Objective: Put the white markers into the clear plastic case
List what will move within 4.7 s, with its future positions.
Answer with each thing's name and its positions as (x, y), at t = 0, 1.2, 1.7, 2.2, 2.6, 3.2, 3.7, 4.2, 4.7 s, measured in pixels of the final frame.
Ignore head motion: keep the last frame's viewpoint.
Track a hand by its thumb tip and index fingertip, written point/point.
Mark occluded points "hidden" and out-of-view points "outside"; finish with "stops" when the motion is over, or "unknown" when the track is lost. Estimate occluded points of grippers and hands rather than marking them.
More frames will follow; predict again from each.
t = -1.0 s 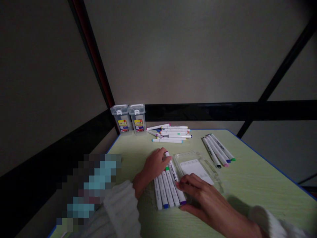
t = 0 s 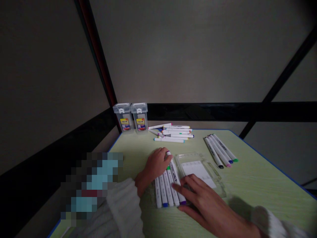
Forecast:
white marker with purple end: (176, 179) (175, 179) (176, 179) (176, 175) (179, 170) (189, 162) (199, 159) (207, 155) (208, 153)
left hand: (170, 156)/(169, 156) (169, 155)/(167, 157) (169, 154)/(167, 156) (169, 154)/(168, 154) (170, 153)/(168, 149) (170, 154)/(168, 151) (170, 155)/(169, 154) stops
right hand: (181, 207)/(172, 188) (180, 206)/(169, 187) (179, 206)/(172, 193) (181, 201)/(178, 200) (184, 195)/(182, 197) (191, 183)/(187, 181) (198, 174)/(195, 174) (208, 167)/(203, 166) (216, 166)/(209, 164)

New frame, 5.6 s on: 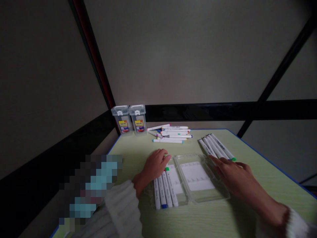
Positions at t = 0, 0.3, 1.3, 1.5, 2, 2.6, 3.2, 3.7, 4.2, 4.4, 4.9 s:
right hand: (219, 166)/(210, 158) (217, 165)/(210, 158) (216, 166)/(210, 161) (216, 166)/(210, 161) (216, 166)/(210, 161) (216, 166)/(209, 161) (216, 167)/(209, 162) (216, 167)/(209, 163) (201, 175)/(193, 171) (193, 184)/(187, 180) (189, 192)/(184, 190)

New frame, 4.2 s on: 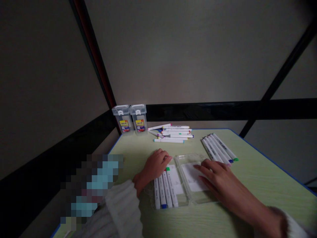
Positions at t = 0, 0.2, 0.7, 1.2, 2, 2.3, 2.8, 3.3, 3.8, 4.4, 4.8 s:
left hand: (170, 157)/(169, 161) (169, 157)/(168, 161) (169, 158)/(168, 161) (169, 159)/(168, 160) (169, 159)/(168, 160) (169, 159)/(168, 160) (169, 159)/(168, 160) (162, 149)/(163, 152) (155, 142)/(156, 136) (160, 144)/(160, 132) (159, 144)/(162, 134)
right hand: (202, 176)/(194, 171) (194, 185)/(188, 180) (190, 192)/(185, 190) (191, 192)/(187, 192) (191, 192)/(187, 192) (190, 191)/(186, 191) (190, 190)/(185, 190) (190, 190)/(185, 189) stops

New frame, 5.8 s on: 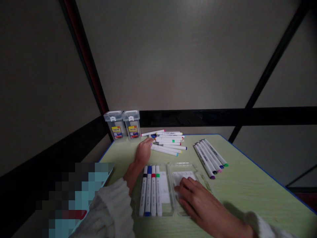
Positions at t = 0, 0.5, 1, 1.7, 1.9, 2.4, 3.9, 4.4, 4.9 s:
white marker with magenta band: (159, 138) (155, 140) (154, 151) (162, 160) (164, 165) (169, 174) (168, 191) stops
left hand: (151, 144)/(156, 140) (153, 145)/(155, 140) (146, 150)/(146, 149) (152, 152)/(152, 152) (155, 154)/(154, 154) (159, 157)/(155, 155) (162, 170)/(162, 169) (163, 173)/(162, 170) (163, 175)/(162, 171)
right hand: (182, 199)/(176, 197) (181, 199)/(178, 199) (183, 199)/(178, 195) (189, 189)/(179, 175) (188, 191)/(178, 176) (184, 196)/(175, 186) (173, 221)/(166, 195) (173, 220)/(166, 197) (172, 222)/(164, 202)

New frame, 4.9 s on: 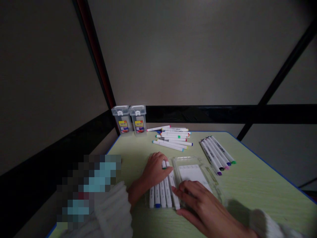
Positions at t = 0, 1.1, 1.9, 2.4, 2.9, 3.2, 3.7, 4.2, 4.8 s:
left hand: (169, 168)/(168, 164) (170, 167)/(168, 162) (170, 168)/(168, 163) (170, 168)/(168, 163) (170, 168)/(168, 163) (170, 166)/(169, 164) (170, 161)/(170, 163) (166, 156)/(169, 157) (167, 150)/(172, 149)
right hand: (179, 211)/(171, 193) (178, 209)/(171, 207) (178, 210)/(171, 205) (178, 209)/(171, 204) (178, 209)/(170, 204) (177, 208)/(172, 205) stops

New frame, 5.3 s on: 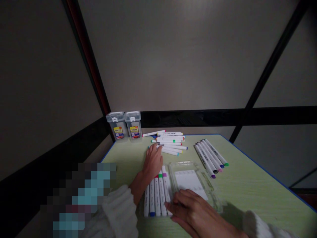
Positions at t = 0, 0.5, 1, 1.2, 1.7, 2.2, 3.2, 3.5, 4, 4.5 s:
white marker with light blue ends: (164, 151) (164, 151) (164, 151) (164, 151) (164, 155) (163, 156) (164, 153) (165, 151) (168, 153) (171, 164)
left hand: (159, 156)/(163, 148) (159, 158)/(164, 147) (160, 157)/(164, 149) (161, 157)/(164, 150) (161, 157)/(165, 154) (161, 157)/(165, 158) (161, 155)/(166, 155) (163, 155)/(166, 154) (169, 157)/(166, 156) (171, 160)/(166, 165)
right hand: (174, 217)/(167, 212) (174, 217)/(165, 210) (173, 216)/(165, 210) (174, 218)/(165, 211) (174, 217)/(165, 210) (174, 218)/(165, 211) (176, 219)/(165, 210) (174, 222)/(165, 210) (175, 221)/(165, 206) (182, 200)/(170, 189)

